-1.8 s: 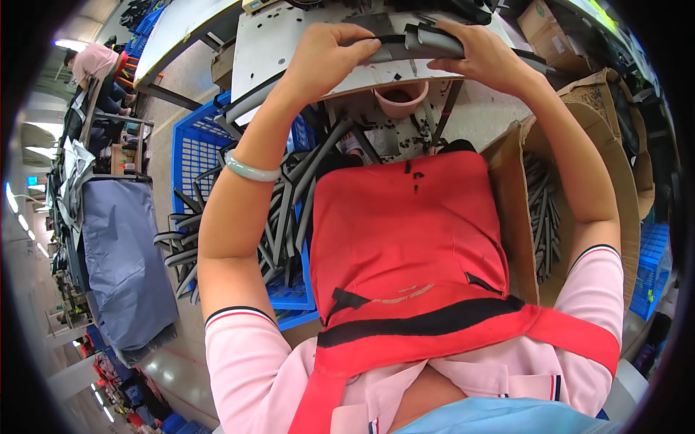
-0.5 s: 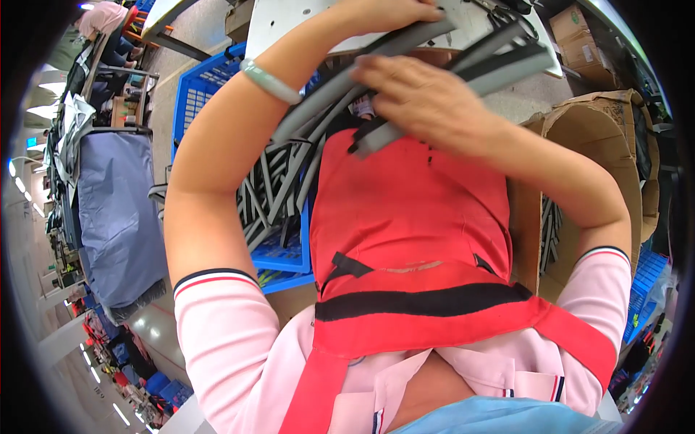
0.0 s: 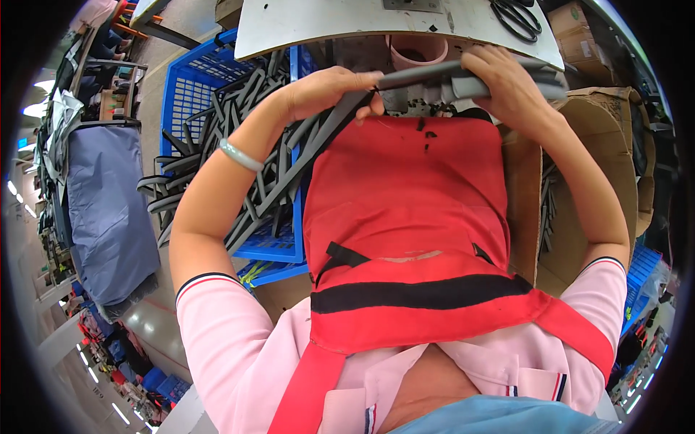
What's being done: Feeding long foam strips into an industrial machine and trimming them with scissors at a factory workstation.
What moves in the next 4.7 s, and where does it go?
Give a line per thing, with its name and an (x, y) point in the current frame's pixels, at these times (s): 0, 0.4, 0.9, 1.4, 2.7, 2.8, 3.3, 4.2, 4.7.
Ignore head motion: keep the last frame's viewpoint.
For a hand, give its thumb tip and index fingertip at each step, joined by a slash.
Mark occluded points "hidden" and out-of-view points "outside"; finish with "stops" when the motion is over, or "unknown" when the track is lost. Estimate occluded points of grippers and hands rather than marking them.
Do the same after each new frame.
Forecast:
long chain of gray foam strips: (331, 122) (346, 120) (350, 100) (260, 52) outside (292, 9) (319, 24) (271, 31) outside
bundle of gray foam strips: (505, 82) (450, 81) (475, 109) (507, 53) (597, 124) (609, 206) hidden hidden hidden
left hand: (381, 74)/(379, 109) (420, 85)/(415, 115) (410, 90)/(410, 95) (409, 36)/(402, 33) outside outside (327, 4)/(325, 3) outside outside
right hand: (479, 87)/(460, 60) (448, 108)/(431, 65) (476, 131)/(461, 94) (492, 63)/(486, 27) (562, 38)/(572, 9) (603, 137)/(626, 106) (567, 115)/(565, 98) outside outside

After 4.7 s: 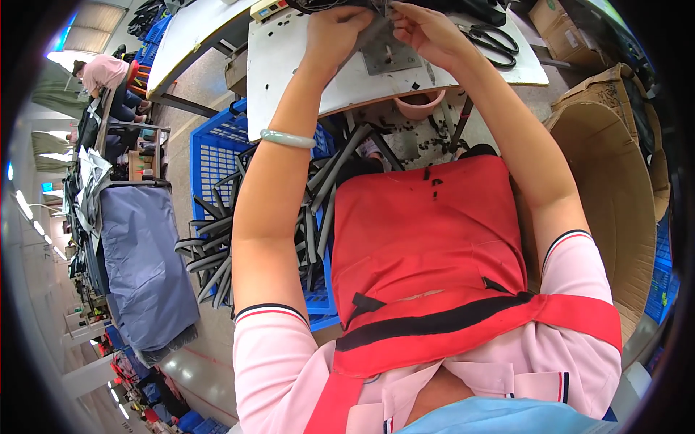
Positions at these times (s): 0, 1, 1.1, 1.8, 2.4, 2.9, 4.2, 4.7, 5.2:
long chain of gray foam strips: (364, 39) (329, 174) (343, 145) (255, 109) (254, 104) (356, 144) (356, 40) (327, 54) (351, 100)
small bunch of gray foam strips: hidden (453, 114) (456, 100) (449, 23) (443, 9) (445, 106) (440, 19) (465, 14) hidden
left hand: (365, 18)/(363, 18) (382, 132)/(386, 140) (380, 118)/(380, 116) (368, 33)/(363, 31) (354, 15)/(356, 24) (449, 60)/(437, 73) (362, 32)/(360, 28) (341, 30)/(344, 29) (361, 79)/(361, 80)
right hand: (399, 8)/(392, 14) (448, 117)/(437, 98) (452, 102)/(441, 82) (438, 29)/(430, 6) (427, 10)/(433, 2) (391, 154)/(388, 147) (433, 42)/(440, 14) (466, 37)/(469, 8) (502, 52)/(498, 38)

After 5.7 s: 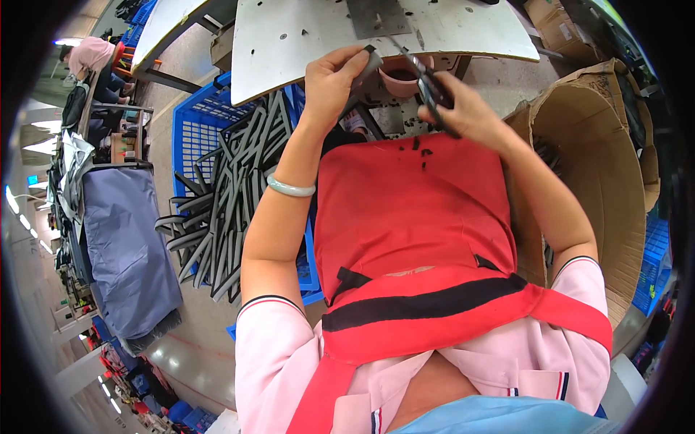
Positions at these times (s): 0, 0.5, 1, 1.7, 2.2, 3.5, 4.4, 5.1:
long chain of gray foam strips: (361, 78) (357, 70) (248, 69) (463, 94) (352, 97) outside (360, 46) (346, 2)
bundle of gray foam strips: hidden hidden hidden hidden (460, 79) outside (484, 30) outside
black scissors: (428, 87) (432, 68) (459, 7) (470, 14) stops
left hand: (367, 55)/(369, 51) (364, 46)/(364, 43) outside (465, 71)/(459, 68) (376, 74)/(375, 74) outside (358, 39)/(355, 45) outside/(337, 2)
right hand: (423, 105)/(428, 87) (428, 77)/(428, 72) (463, 13)/(467, 3) (379, 124)/(365, 114) (439, 86)/(432, 65) outside (466, 38)/(456, 7) (450, 2)/outside

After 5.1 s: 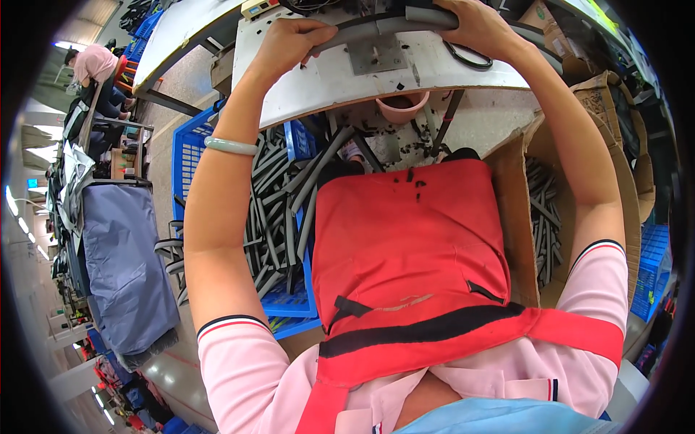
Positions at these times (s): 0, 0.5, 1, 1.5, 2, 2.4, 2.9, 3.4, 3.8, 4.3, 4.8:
long chain of gray foam strips: (342, 36) (317, 26) (326, 129) (346, 53) (339, 38) (338, 34) (348, 143) (332, 102) (340, 54) (341, 37) (337, 34)
bundle of gray foam strips: (467, 24) (462, 11) (473, 72) (474, 35) (465, 20) (464, 16) (412, 119) (472, 50) (457, 28) (466, 17) (469, 16)
left hand: (335, 33)/(333, 35) (318, 27)/(317, 29) (363, 96)/(368, 112) (342, 50)/(337, 48) (336, 35)/(332, 38) (332, 32)/(332, 35) (395, 68)/(386, 74) (357, 74)/(358, 92) (339, 48)/(337, 45) (326, 35)/(327, 33) (322, 31)/(326, 29)
right hand: (445, 34)/(443, 10) (450, 26)/(452, 1) (441, 85)/(426, 56) (461, 47)/(459, 16) (453, 35)/(454, 0) (451, 31)/outside (384, 143)/(372, 136) (466, 71)/(461, 30) (471, 52)/(467, 16) (455, 38)/outside (454, 36)/outside

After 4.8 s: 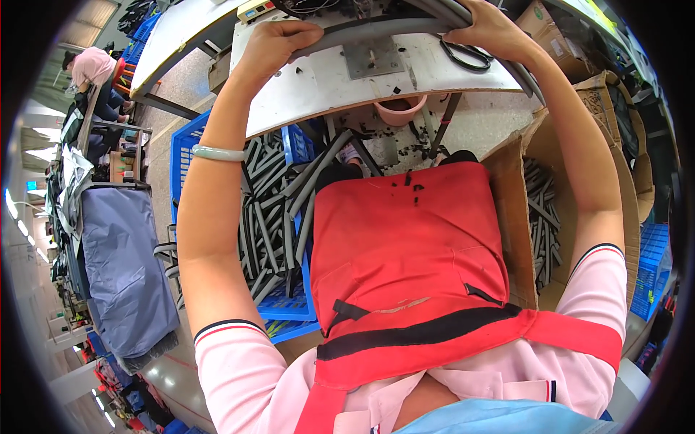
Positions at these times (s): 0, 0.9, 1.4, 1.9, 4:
long chain of gray foam strips: (331, 38) (337, 154) (238, 118) (339, 43) (368, 241)
bundle of gray foam strips: (465, 17) (439, 122) (480, 54) (475, 22) hidden
left hand: (316, 35)/(320, 33) (408, 95)/(404, 96) (351, 77)/(345, 76) (352, 35)/(345, 34) (444, 236)/(444, 231)
right hand: (450, 38)/(448, 1) (394, 157)/(382, 148) (474, 77)/(469, 52) (466, 42)/(466, 30) (391, 253)/(388, 245)

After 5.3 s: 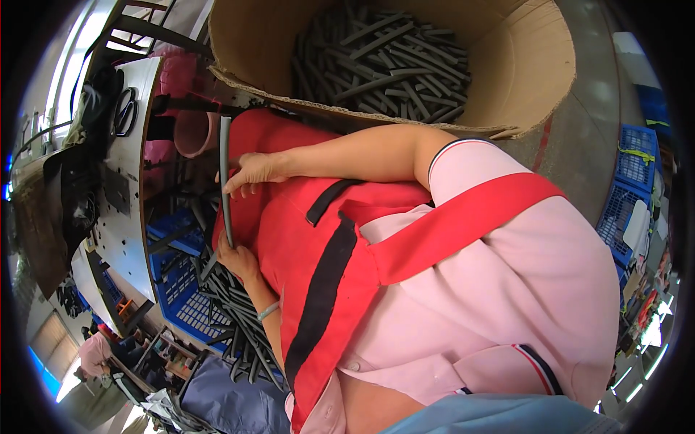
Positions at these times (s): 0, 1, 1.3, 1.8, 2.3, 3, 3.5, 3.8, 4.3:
long chain of gray foam strips: (230, 241) (181, 277) (150, 311) (141, 301) (104, 216) (101, 212) (104, 211) (142, 256) (174, 254)
gray foam strip with black edge: (226, 179) (185, 166) (132, 155) (104, 142) (99, 138) (120, 174) (130, 179) (134, 177) (207, 223)
left hand: (235, 248)/(226, 228) (176, 249)/(185, 248) (132, 240)/(137, 232) (100, 216)/(103, 212) (95, 212)/(98, 206) (106, 212)/(110, 205) (97, 208)/(99, 201) (106, 221)/(110, 214) (141, 192)/(150, 191)
right hand: (223, 190)/(223, 185) (189, 229)/(177, 223) (141, 187)/(131, 183) (109, 172)/(94, 168) (99, 170)/(90, 161) (102, 204)/(108, 196) (95, 188)/(100, 189) (125, 199)/(123, 198) (217, 251)/(210, 256)

